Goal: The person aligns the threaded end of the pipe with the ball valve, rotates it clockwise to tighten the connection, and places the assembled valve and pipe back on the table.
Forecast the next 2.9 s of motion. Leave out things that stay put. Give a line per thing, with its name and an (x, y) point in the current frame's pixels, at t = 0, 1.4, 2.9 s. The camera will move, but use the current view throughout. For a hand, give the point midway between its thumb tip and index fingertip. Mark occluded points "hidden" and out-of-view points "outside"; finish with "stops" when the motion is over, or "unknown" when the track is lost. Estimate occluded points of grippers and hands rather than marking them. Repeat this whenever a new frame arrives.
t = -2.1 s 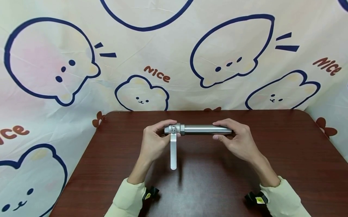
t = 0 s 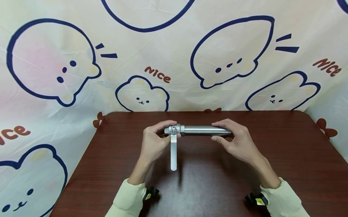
steel ball valve with lever handle: (173, 131) (178, 146) (179, 152)
threaded steel pipe: (207, 131) (208, 145) (207, 152)
left hand: (175, 129) (176, 145) (175, 150)
right hand: (208, 132) (211, 148) (209, 152)

